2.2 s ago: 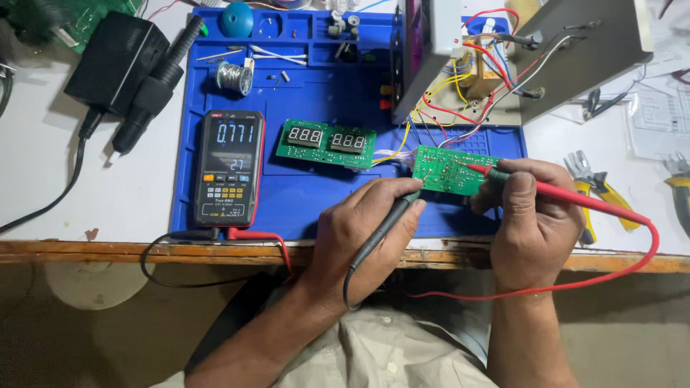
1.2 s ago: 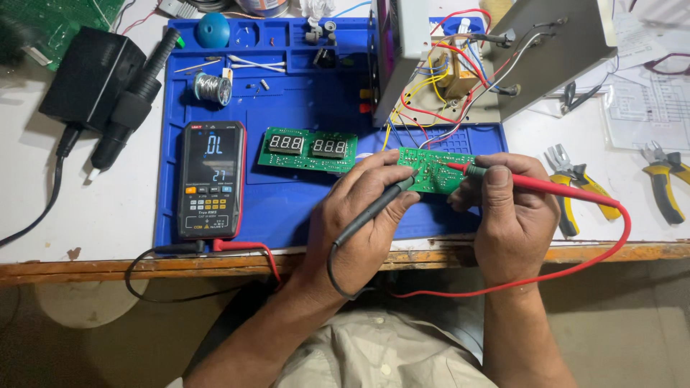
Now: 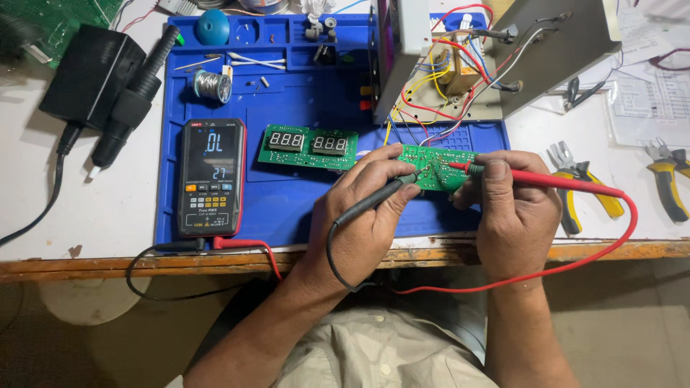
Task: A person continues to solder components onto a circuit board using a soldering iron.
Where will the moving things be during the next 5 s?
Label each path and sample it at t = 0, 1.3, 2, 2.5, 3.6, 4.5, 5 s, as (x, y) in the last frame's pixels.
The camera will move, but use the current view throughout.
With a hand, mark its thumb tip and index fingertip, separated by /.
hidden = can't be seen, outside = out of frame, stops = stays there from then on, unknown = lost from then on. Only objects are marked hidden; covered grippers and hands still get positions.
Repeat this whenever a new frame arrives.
red multimeter probe: (521, 177) (506, 157) (509, 160) (530, 181) (524, 179) (500, 169) (524, 183)
black multimeter probe: (376, 198) (395, 190) (398, 191) (380, 197) (381, 196) (394, 192) (384, 197)
green circuit board: (437, 169) (453, 162) (453, 163) (446, 170) stops
right hand: (500, 165)/(483, 169) (516, 164)/(497, 159) (515, 164)/(493, 163) (508, 168)/(491, 173) (500, 168)/(486, 172) (507, 166)/(487, 171) (502, 170)/(489, 174)

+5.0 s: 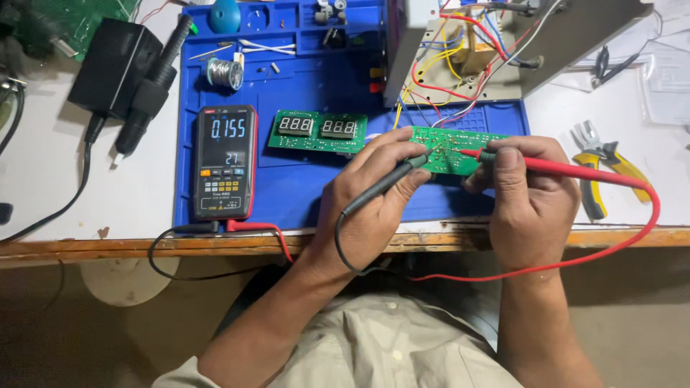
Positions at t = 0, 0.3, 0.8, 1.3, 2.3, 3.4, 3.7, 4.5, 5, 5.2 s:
red multimeter probe: (535, 165) (535, 168) (533, 173) (530, 173) (532, 175) (532, 172) (532, 172) (517, 155) (518, 154) (536, 165)
black multimeter probe: (386, 181) (384, 183) (373, 180) (371, 183) (375, 188) (377, 194) (376, 193) (391, 184) (390, 188) (386, 192)
left hand: (427, 179)/(424, 157) (426, 180)/(424, 159) (414, 176)/(414, 159) (414, 182)/(413, 164) (416, 188)/(412, 171) (415, 192)/(413, 171) (413, 191)/(412, 172) (423, 190)/(419, 174) stops
right hand: (511, 152)/(497, 156) (509, 157)/(498, 158) (502, 161)/(496, 167) (497, 162)/(493, 170) (500, 165)/(494, 172) (503, 163)/(497, 162) (502, 161)/(494, 164) (520, 155)/(504, 165) (521, 156)/(508, 155) (518, 155)/(512, 158)

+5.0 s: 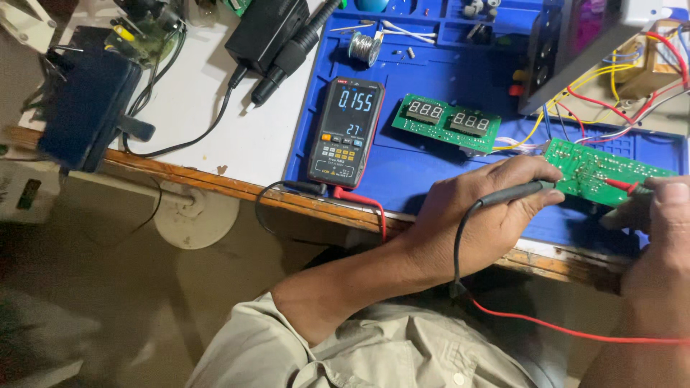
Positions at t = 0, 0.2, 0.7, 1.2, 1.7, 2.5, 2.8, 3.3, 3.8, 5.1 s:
red multimeter probe: (662, 195) outside outside outside outside (679, 208) (681, 204) (682, 209) stops
black multimeter probe: (515, 193) (510, 195) (501, 196) (498, 197) (501, 196) (500, 200) (514, 199) stops
right hand: (669, 198)/(645, 194) (673, 194)/(661, 197) (672, 192)/(656, 190) (666, 190)/(650, 190) (665, 188)/(649, 188) (653, 187)/(643, 187) (665, 194)/(647, 189) stops

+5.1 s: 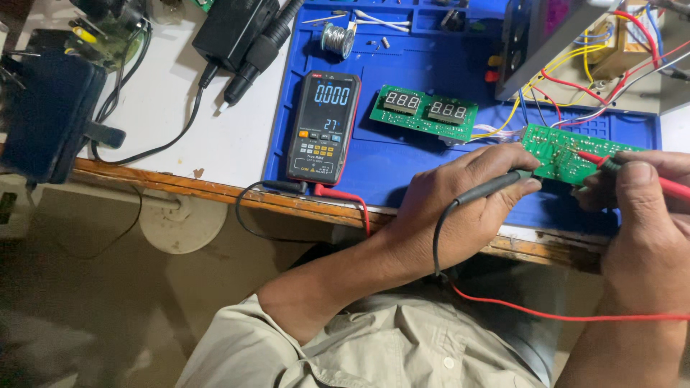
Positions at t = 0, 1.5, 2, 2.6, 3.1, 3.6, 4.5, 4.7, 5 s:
red multimeter probe: (658, 183) (671, 192) (660, 197) (659, 192) (657, 189) (651, 188) (634, 178) stops
black multimeter probe: (493, 185) (487, 182) (481, 178) (488, 163) (487, 163) (484, 162) (497, 163) stops
left hand: (537, 191)/(532, 175) (540, 189)/(534, 164) (532, 181)/(531, 157) (542, 167)/(540, 148) (541, 166)/(538, 148) (534, 164)/(534, 148) (543, 172)/(540, 153) stops
right hand: (635, 169)/(623, 167) (642, 171)/(633, 173) (622, 178)/(612, 182) (623, 172)/(611, 180) (621, 172)/(611, 179) (619, 172)/(607, 179) (625, 171)/(603, 185) stops

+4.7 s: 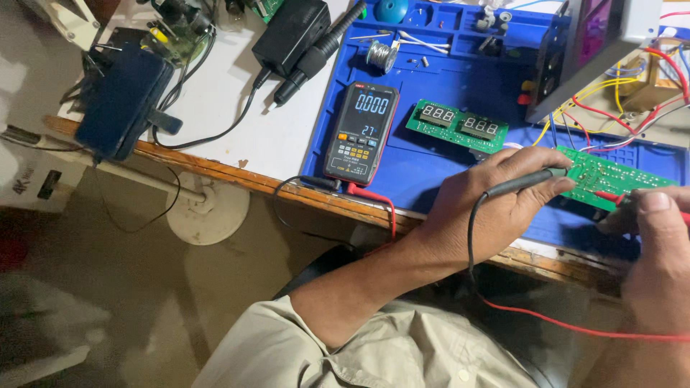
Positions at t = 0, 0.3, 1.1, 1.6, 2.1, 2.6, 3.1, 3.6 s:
red multimeter probe: (663, 210) (663, 211) (665, 212) outside (681, 217) outside (680, 221) (669, 217)
black multimeter probe: (525, 181) (525, 182) (525, 184) (519, 182) (513, 170) (501, 152) (497, 150) (522, 198)
green circuit board: (611, 182) (611, 183) (611, 184) (618, 183) (619, 177) (609, 157) (610, 179) (609, 180)
left hand: (570, 193)/(567, 175) (571, 194)/(567, 176) (571, 194)/(570, 175) (568, 191)/(570, 172) (566, 186)/(569, 171) (554, 165)/(568, 149) (540, 159)/(554, 143) (556, 204)/(566, 177)
right hand: (653, 202)/(631, 215) (655, 204)/(633, 213) (656, 205)/(638, 206) outside (623, 218)/(666, 187) (653, 189)/(671, 171) (627, 223)/(663, 193) (622, 220)/(662, 196)

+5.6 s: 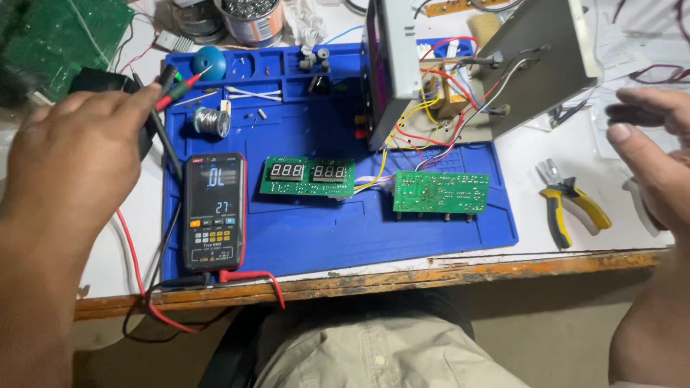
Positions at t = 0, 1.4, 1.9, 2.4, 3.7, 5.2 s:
red multimeter probe: (160, 105) (191, 103) stops
black multimeter probe: (157, 126) (179, 126) stops
black and green desoldering pump: (148, 121) (148, 121) (137, 139) (148, 121) (314, 310) (330, 315)
yellow and blue soldering iron: hidden hidden hidden (544, 187) (538, 193) (526, 205)
left hand: (122, 136)/(150, 94) (98, 261)/(122, 231) (122, 192)/(97, 175) (146, 143)/(139, 143) (316, 297)/(337, 323) (331, 325)/(355, 320)

